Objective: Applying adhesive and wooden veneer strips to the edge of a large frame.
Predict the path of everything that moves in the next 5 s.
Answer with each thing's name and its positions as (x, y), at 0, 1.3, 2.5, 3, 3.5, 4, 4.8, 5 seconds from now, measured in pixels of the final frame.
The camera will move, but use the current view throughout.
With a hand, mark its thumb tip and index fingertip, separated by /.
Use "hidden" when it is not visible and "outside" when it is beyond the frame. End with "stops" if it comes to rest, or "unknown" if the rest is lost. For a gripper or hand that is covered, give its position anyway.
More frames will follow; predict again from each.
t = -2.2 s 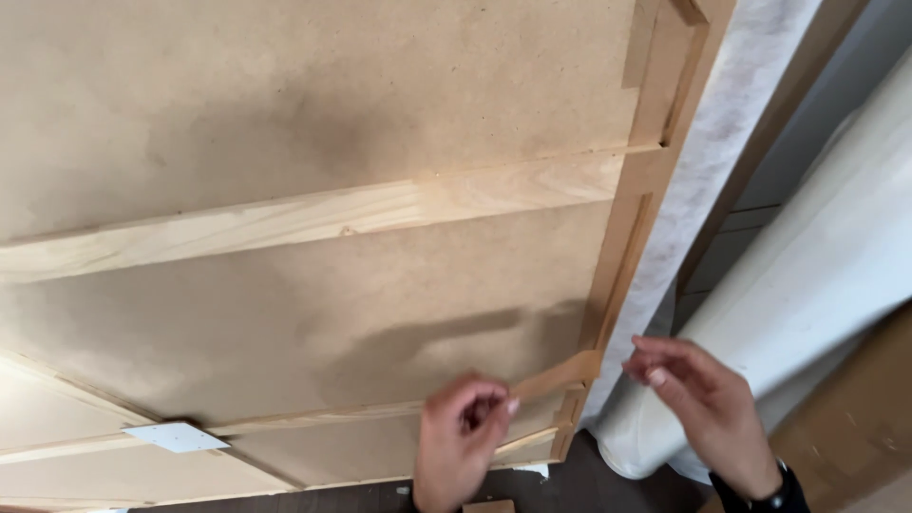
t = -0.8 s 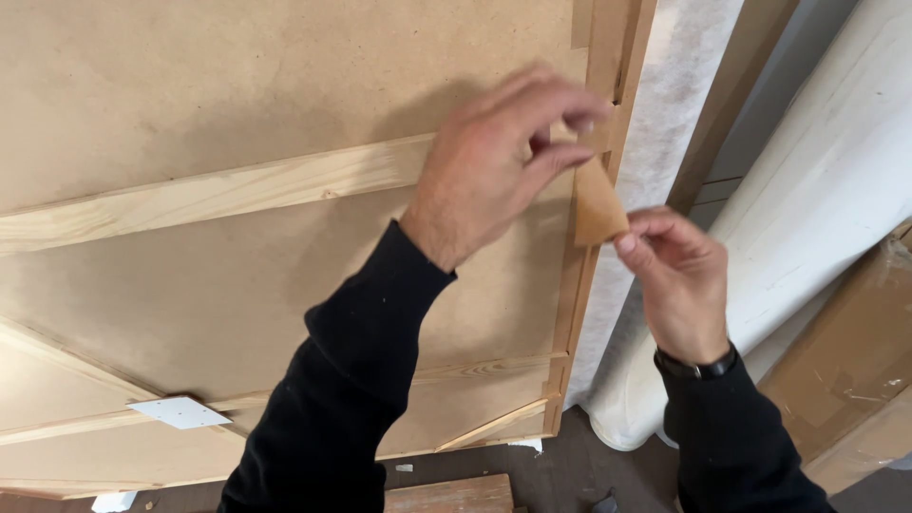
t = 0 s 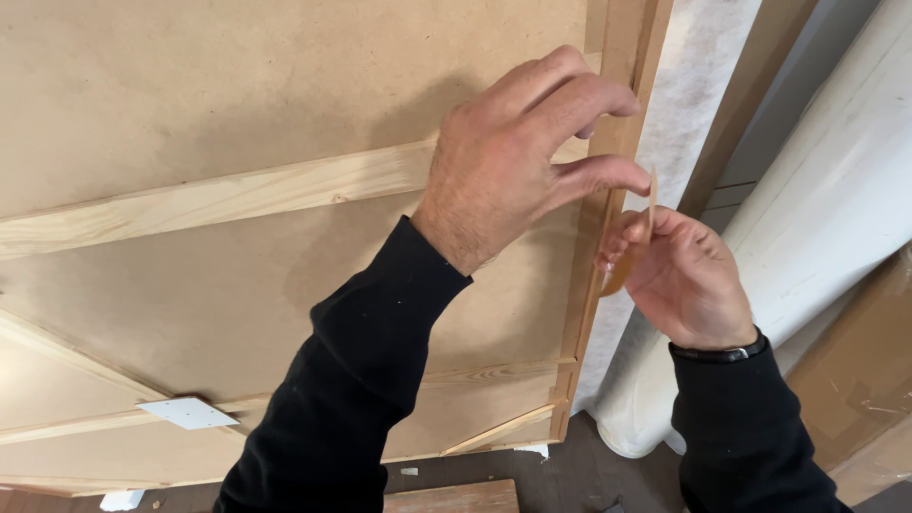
short brown paper tape strip: (638, 235) (613, 128) (604, 134) (607, 133) (610, 135) (607, 135) (597, 137) (600, 139)
left hand: (654, 190)/(626, 118) (597, 133)/(588, 115) (600, 162)/(611, 124) (591, 162)/(620, 133) (610, 182)/(623, 141) (531, 387)/(518, 357) (507, 455)/(489, 421) (506, 459)/(487, 426)
right hand: (685, 226)/(637, 242) (630, 154)/(633, 174) (630, 172)/(643, 189) (622, 179)/(639, 193) (638, 159)/(661, 170) (609, 180)/(653, 177) (609, 174)/(626, 209) (613, 174)/(629, 206)

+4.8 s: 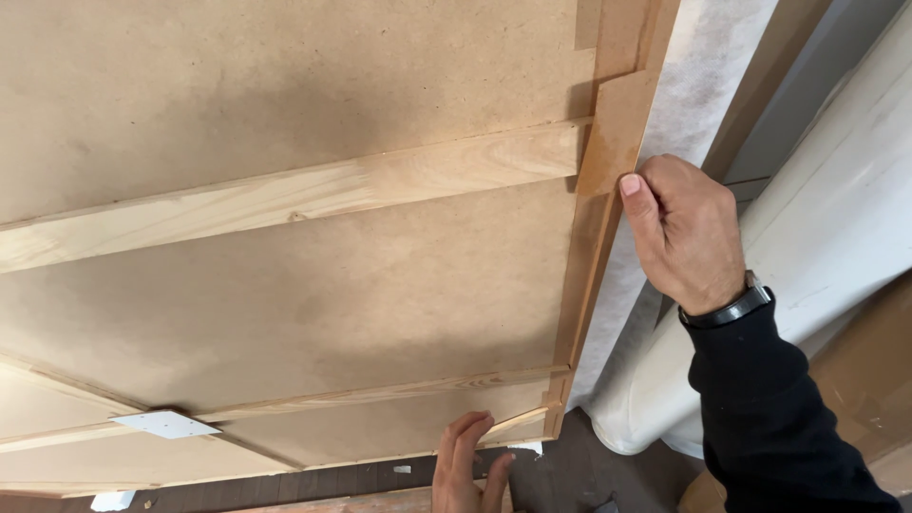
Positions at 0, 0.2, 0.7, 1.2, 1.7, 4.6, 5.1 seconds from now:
short brown paper tape strip: (616, 134) (619, 136) (623, 138) (631, 128) (629, 135) (658, 138) (658, 138)
left hand: (509, 460)/(491, 425) (508, 463)/(489, 429) (507, 464)/(486, 430) (508, 470)/(485, 435) (514, 480)/(486, 447) unknown
right hand: (627, 175)/(644, 212) (632, 175)/(647, 209) (638, 175)/(649, 214) (656, 110)/(692, 143) (643, 152)/(678, 180) (608, 401)/(608, 396) unknown

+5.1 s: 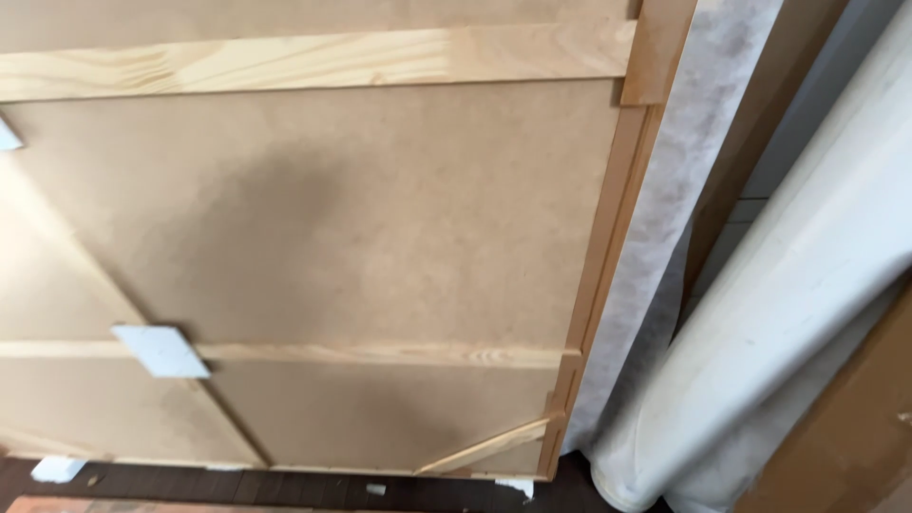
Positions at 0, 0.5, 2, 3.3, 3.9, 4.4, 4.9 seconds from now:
yellow and black utility knife: hidden hidden hidden outside outside (809, 397) (844, 265)

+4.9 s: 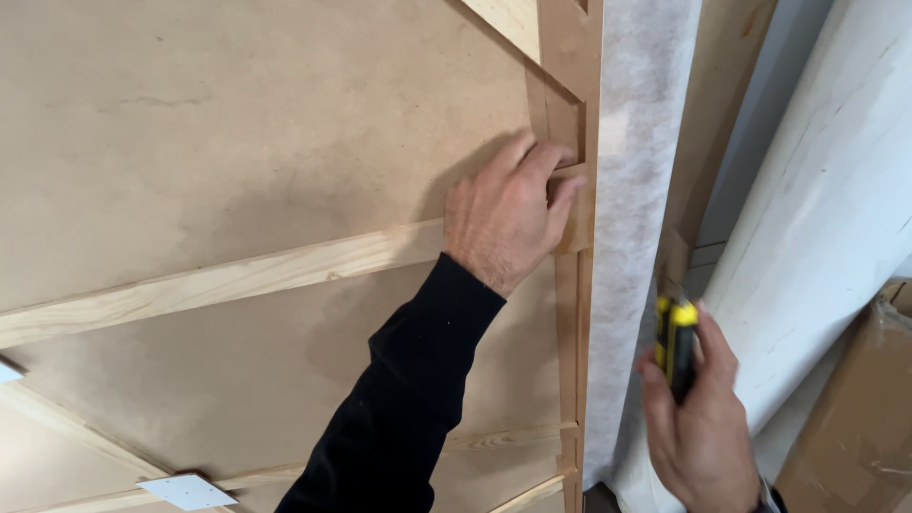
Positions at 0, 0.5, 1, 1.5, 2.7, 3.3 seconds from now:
yellow and black utility knife: (675, 342) (605, 258) (598, 257) (598, 257) (596, 258) (598, 268)
left hand: (572, 176)/(558, 159) (561, 160)/(551, 164) stops
right hand: (652, 374)/(695, 311) (596, 299)/(624, 233) (590, 295)/(617, 233) (594, 297)/(616, 235) (593, 304)/(612, 234) (593, 309)/(617, 247)

